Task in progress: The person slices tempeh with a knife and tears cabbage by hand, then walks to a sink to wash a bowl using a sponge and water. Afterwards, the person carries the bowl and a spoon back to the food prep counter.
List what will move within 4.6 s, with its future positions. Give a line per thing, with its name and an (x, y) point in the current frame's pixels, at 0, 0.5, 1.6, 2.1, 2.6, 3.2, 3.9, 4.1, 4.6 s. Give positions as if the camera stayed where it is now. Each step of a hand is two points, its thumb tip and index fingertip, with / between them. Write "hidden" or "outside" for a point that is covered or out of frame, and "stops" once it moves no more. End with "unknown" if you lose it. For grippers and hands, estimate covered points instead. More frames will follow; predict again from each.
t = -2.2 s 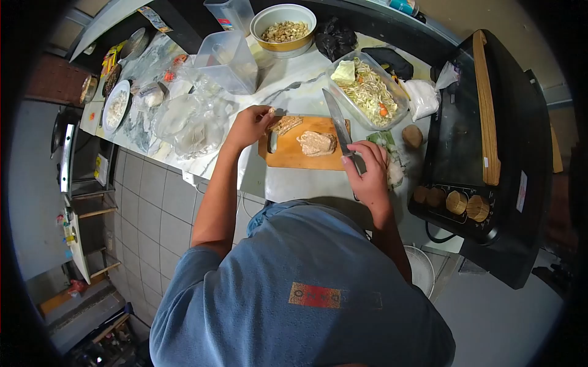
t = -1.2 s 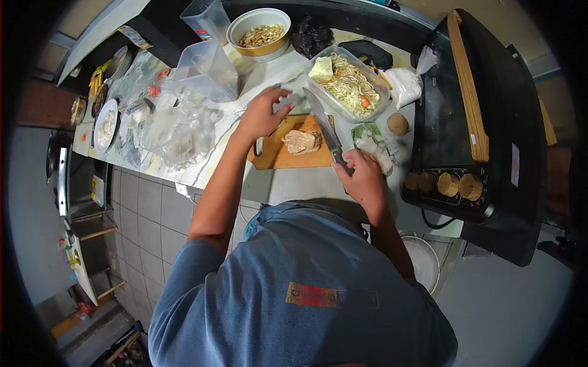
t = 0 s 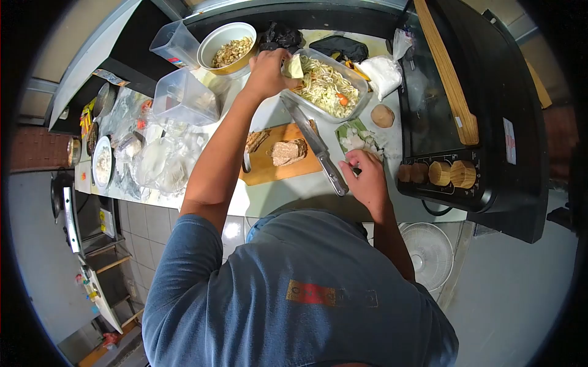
cabbage wedge: (293, 66) (291, 63) (315, 84) (331, 99) (330, 132) (338, 132) (339, 129) (339, 129) (345, 133)
left hand: (296, 82)/(288, 58) (290, 78)/(293, 48) (311, 95)/(310, 67) (311, 115)/(312, 93) (308, 151)/(316, 141) (316, 143)/(319, 135) (320, 144)/(326, 129) (318, 141)/(321, 130) (322, 140)/(322, 118)
right hand: (344, 164)/(350, 158) (343, 164)/(350, 158) (319, 100)/(325, 75) (338, 114)/(343, 88) (334, 149)/(347, 114) (341, 150)/(356, 114) (342, 142)/(352, 109) stops

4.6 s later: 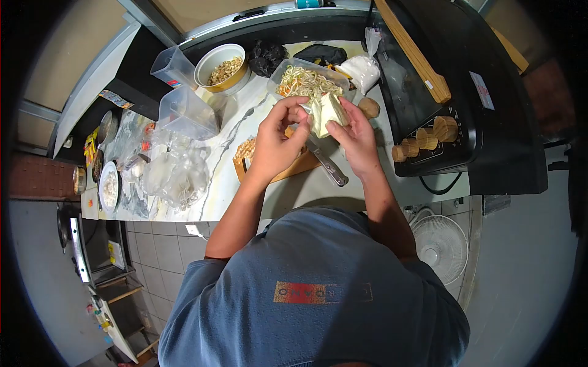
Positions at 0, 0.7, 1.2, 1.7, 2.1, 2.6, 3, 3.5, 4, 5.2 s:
cabbage wedge: (330, 113) (344, 112) (345, 119) (344, 130) (344, 129) (344, 126) (342, 129) (339, 138) (338, 139) (328, 133)
small cabbage leaf piece: hidden (295, 116) (298, 123) (304, 133) (303, 131) (305, 130) (304, 133) (304, 133) hidden hidden
left hand: (310, 120)/(307, 101) (286, 117)/(284, 102) (295, 120)/(301, 114) (322, 134)/(321, 125) (317, 131)/(316, 125) (320, 130)/(318, 121) (315, 139)/(315, 128) (324, 150)/(324, 118) (315, 147)/(316, 118) (311, 141)/(306, 127)
right hand: (327, 124)/(337, 97) (361, 110)/(338, 104) (368, 102)/(327, 107) (363, 113)/(328, 124) (365, 113)/(327, 121) (366, 111)/(327, 120) (364, 113)/(327, 123) (358, 119)/(330, 126) (357, 119)/(323, 132) (323, 156)/(330, 111)

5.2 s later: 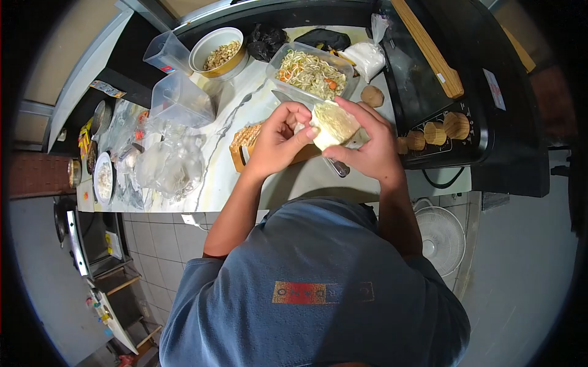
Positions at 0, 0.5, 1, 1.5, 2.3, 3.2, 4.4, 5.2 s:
cabbage wedge: (334, 124) (332, 124) (332, 125) (332, 128) (348, 122) (343, 149) (335, 67) (335, 73)
large cabbage leaf: hidden hidden hidden (308, 124) (312, 120) (290, 135) (259, 120) (256, 123)
left hand: (315, 132)/(310, 117) (313, 127)/(314, 110) (314, 134)/(314, 118) (313, 129)/(309, 118) (294, 115)/(303, 114) (303, 131)/(305, 129) (261, 112)/(264, 114) (259, 115)/(259, 113)
right hand: (328, 149)/(337, 100) (333, 133)/(340, 101) (334, 133)/(339, 104) (326, 131)/(331, 111) (363, 119)/(336, 107) (356, 143)/(314, 127) (323, 73)/(336, 54) (303, 128)/(308, 112)

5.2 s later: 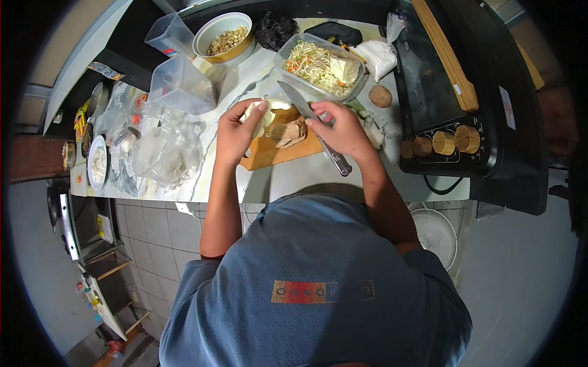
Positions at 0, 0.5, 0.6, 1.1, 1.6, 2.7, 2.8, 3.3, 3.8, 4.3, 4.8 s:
small cabbage leaf piece: hidden hidden hidden hidden hidden hidden hidden hidden (263, 139) (289, 135) (298, 133)
large cabbage leaf: (261, 115) (234, 133) (227, 140) (207, 155) (192, 158) (189, 155) (195, 150) (268, 132) (320, 73) (323, 57) (323, 57)
tempeh block: (289, 133) (280, 135) (278, 133) (282, 130) (259, 127) (236, 137) (239, 141) (232, 138) stops
left hand: (265, 107)/(265, 104) (230, 127)/(231, 123) (222, 134)/(224, 130) (200, 147)/(204, 144) (183, 151)/(187, 147) (179, 148)/(185, 144) (185, 144)/(190, 140) (266, 126)/(270, 122) (260, 139)/(262, 125) (286, 142)/(281, 118) (294, 144)/(288, 126)
right hand: (309, 123)/(316, 108) (294, 145)/(276, 120) (293, 144)/(277, 120) (291, 141)/(290, 121) (261, 139)/(262, 117) (223, 147)/(227, 120) (241, 135)/(242, 116) (289, 129)/(289, 116) (351, 77)/(347, 75) (309, 133)/(308, 119) (307, 133)/(306, 130)

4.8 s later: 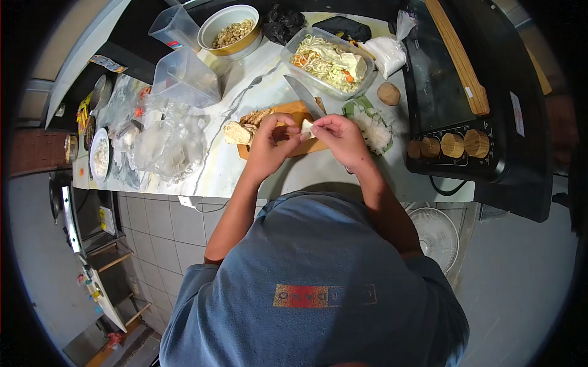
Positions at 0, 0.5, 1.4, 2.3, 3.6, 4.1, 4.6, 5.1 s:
kitchen knife: (311, 104) (311, 104) (311, 104) (311, 104) (311, 104) (311, 104) (324, 125) (328, 125)
left hand: (301, 140)/(295, 122) (308, 144)/(305, 130) (304, 139)/(304, 131) (310, 147)/(308, 139) (314, 145)/(316, 133) (304, 143)/(304, 137) (302, 138)/(300, 136) (297, 134)/(295, 131)
right hand: (314, 129)/(313, 126) (316, 138)/(316, 134) (320, 136)/(321, 125) (319, 139)/(316, 126) (321, 135)/(318, 127) (326, 141)/(328, 129) (331, 149)/(340, 142) (339, 152)/(343, 146)

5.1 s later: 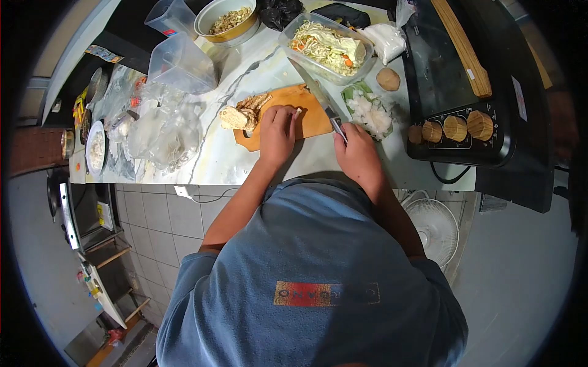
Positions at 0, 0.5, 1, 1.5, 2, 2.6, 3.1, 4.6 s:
kitchen knife: (327, 106) (329, 105) (329, 107) (328, 108) (323, 117) (314, 117) stops
small cabbage leaf piece: (299, 111) (304, 124) (304, 120) (304, 119) stops
left hand: (295, 117)/(293, 114) (303, 127)/(303, 121) (302, 124)/(301, 120) stops
right hand: (338, 135)/(342, 129) (338, 134)/(344, 130) (338, 135)/(343, 129) (338, 138)/(344, 132) (336, 144)/(338, 147) (330, 141)/(332, 146) stops

